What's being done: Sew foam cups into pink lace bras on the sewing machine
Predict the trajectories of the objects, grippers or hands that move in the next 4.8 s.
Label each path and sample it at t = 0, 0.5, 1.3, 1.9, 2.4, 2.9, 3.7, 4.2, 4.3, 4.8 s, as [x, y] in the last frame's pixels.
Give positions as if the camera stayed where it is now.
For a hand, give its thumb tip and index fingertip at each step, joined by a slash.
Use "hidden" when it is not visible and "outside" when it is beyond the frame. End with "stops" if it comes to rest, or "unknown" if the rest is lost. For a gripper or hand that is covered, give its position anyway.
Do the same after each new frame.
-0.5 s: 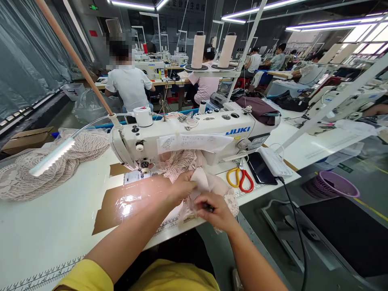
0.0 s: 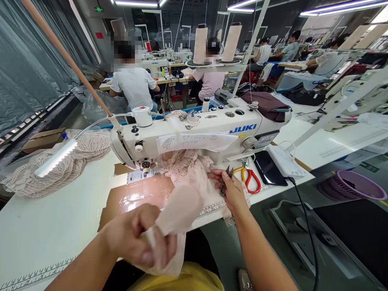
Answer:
pink lace bra cup with foam pad: [173, 226] [33, 287] [87, 270] [105, 260] [99, 267] [91, 272] [138, 261] [94, 276] [84, 280] [89, 280]
pink lace bra cup with foam pad: hidden hidden [85, 205] [94, 204] [98, 206] [98, 206] [120, 199] [66, 215] stops
small black thread snips: [223, 190] [223, 183] [170, 205] [139, 215] [127, 219] [151, 207] [184, 190] stops
left hand: [157, 263]/[162, 282] [21, 226]/[51, 219] [97, 241]/[114, 210] [113, 244]/[124, 226] [107, 256]/[123, 234] [108, 232]/[121, 226] [123, 214]/[128, 203] [90, 251]/[90, 217] outside/[115, 244] outside
right hand: [222, 172]/[215, 172] [211, 183]/[204, 180] [147, 211]/[145, 205] [124, 224]/[125, 221] [109, 229]/[111, 230] [147, 216]/[147, 206] [153, 245]/[154, 229] unknown

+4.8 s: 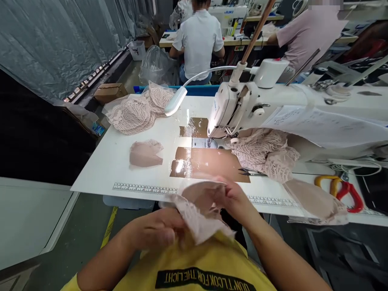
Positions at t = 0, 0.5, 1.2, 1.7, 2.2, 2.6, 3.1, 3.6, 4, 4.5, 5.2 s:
pink lace bra cup with foam pad: [199, 210] [198, 210] [198, 205] [206, 182] [213, 184] [197, 195] [198, 196] [200, 196] [201, 196] [197, 194] [188, 146]
left hand: [178, 226]/[195, 228] [193, 199]/[186, 208] [192, 188]/[182, 203] [168, 174]/[194, 182] [189, 209]/[188, 206] [196, 196]/[197, 195] [194, 188]/[194, 192] [195, 181]/[194, 190] [200, 184]/[196, 187] [202, 177]/[198, 183] [199, 150]/[198, 155]
right hand: [211, 193]/[214, 194] [206, 204]/[204, 188] [210, 209]/[206, 202] [223, 184]/[217, 187] [217, 182]/[216, 176] [202, 186]/[203, 191] [201, 185]/[203, 189] [205, 181]/[204, 182] [202, 181]/[205, 187] [207, 175]/[205, 180] [222, 162]/[213, 163]

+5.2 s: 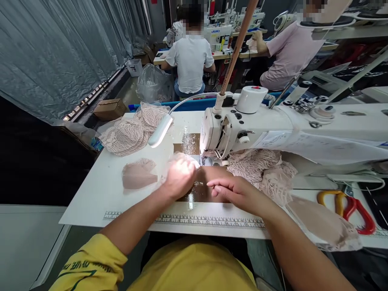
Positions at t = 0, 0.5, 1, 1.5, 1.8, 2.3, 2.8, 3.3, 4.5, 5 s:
pink lace bra cup with foam pad: [181, 168] [190, 178] [187, 171] [187, 165] [185, 162] [185, 167] [183, 167] [164, 170] [127, 186] [127, 186]
pink lace bra cup with foam pad: [139, 175] [139, 175] [139, 175] [139, 175] [139, 175] [139, 175] [141, 173] [133, 198] [200, 212] [189, 237]
left hand: [191, 172]/[191, 177] [205, 180]/[201, 187] [199, 170]/[204, 167] [197, 168]/[203, 164] [197, 166]/[202, 160] [184, 168]/[184, 164] [140, 172]/[140, 162] [122, 188]/[119, 193] [164, 236]/[166, 196] [167, 272]/[190, 232]
right hand: [215, 187]/[206, 187] [211, 183]/[204, 182] [212, 175]/[203, 168] [212, 175]/[202, 169] [213, 177]/[202, 169] [208, 173]/[202, 167] [198, 178]/[193, 168] [169, 186]/[165, 179] [196, 263]/[195, 263] [203, 230]/[201, 230]

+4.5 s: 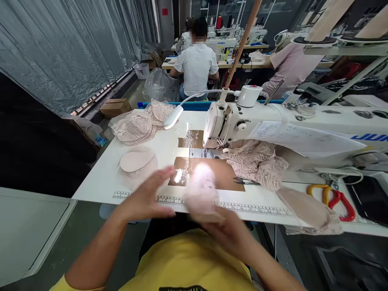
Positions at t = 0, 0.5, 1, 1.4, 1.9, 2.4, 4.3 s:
pink lace bra cup with foam pad: [202, 194] [191, 210] [191, 219] [188, 215] [200, 219] [194, 218] hidden
left hand: [170, 208]/[173, 176] [176, 224]/[194, 203] [187, 203]/[186, 209] [186, 194]/[180, 208] [191, 228]/[198, 215] [190, 220]/[190, 201] unknown
right hand: [198, 229]/[197, 230] [205, 201]/[203, 203] [200, 208]/[200, 190] [203, 205]/[203, 214] [208, 200]/[210, 205] [194, 209]/[195, 212] [220, 170]/[218, 171]

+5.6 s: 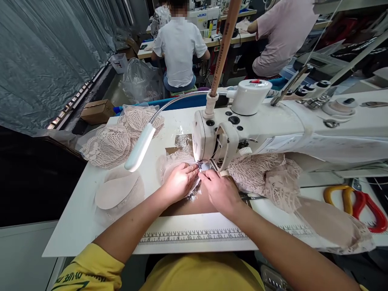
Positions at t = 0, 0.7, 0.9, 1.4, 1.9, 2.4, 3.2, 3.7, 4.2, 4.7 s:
pink lace bra cup with foam pad: [177, 171] [176, 166] [175, 165] [184, 206] [191, 206] [187, 198] [176, 188] stops
left hand: [198, 176]/[202, 173] [192, 172]/[197, 164] [185, 173]/[190, 164] [185, 191]/[189, 183] [194, 188]/[199, 175] [193, 185]/[200, 170] [190, 187]/[189, 190] [191, 193]/[192, 192] [198, 200]/[202, 196] [198, 200]/[203, 196]
right hand: [207, 180]/[200, 175] [210, 182]/[199, 175] [210, 182]/[199, 175] [210, 185]/[198, 181] [212, 185]/[201, 179] [211, 182]/[203, 178] [207, 190]/[197, 187] [211, 201]/[202, 198] [214, 205]/[202, 199] [217, 199]/[203, 194]

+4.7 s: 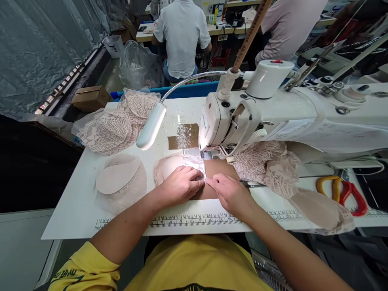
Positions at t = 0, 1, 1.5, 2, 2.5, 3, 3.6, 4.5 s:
pink lace bra cup with foam pad: [179, 173] [180, 176] [180, 175] [179, 159] [177, 155] [177, 153] [177, 156] [184, 176]
left hand: [201, 186]/[206, 183] [193, 176]/[194, 175] [194, 171]/[201, 165] [193, 163]/[201, 156] [193, 163]/[202, 158] [193, 160]/[201, 155] [189, 161]/[193, 155] [198, 171]/[203, 162]
right hand: [219, 186]/[206, 182] [220, 187]/[207, 184] [217, 184]/[207, 181] [214, 173]/[204, 169] [212, 168]/[202, 161] stops

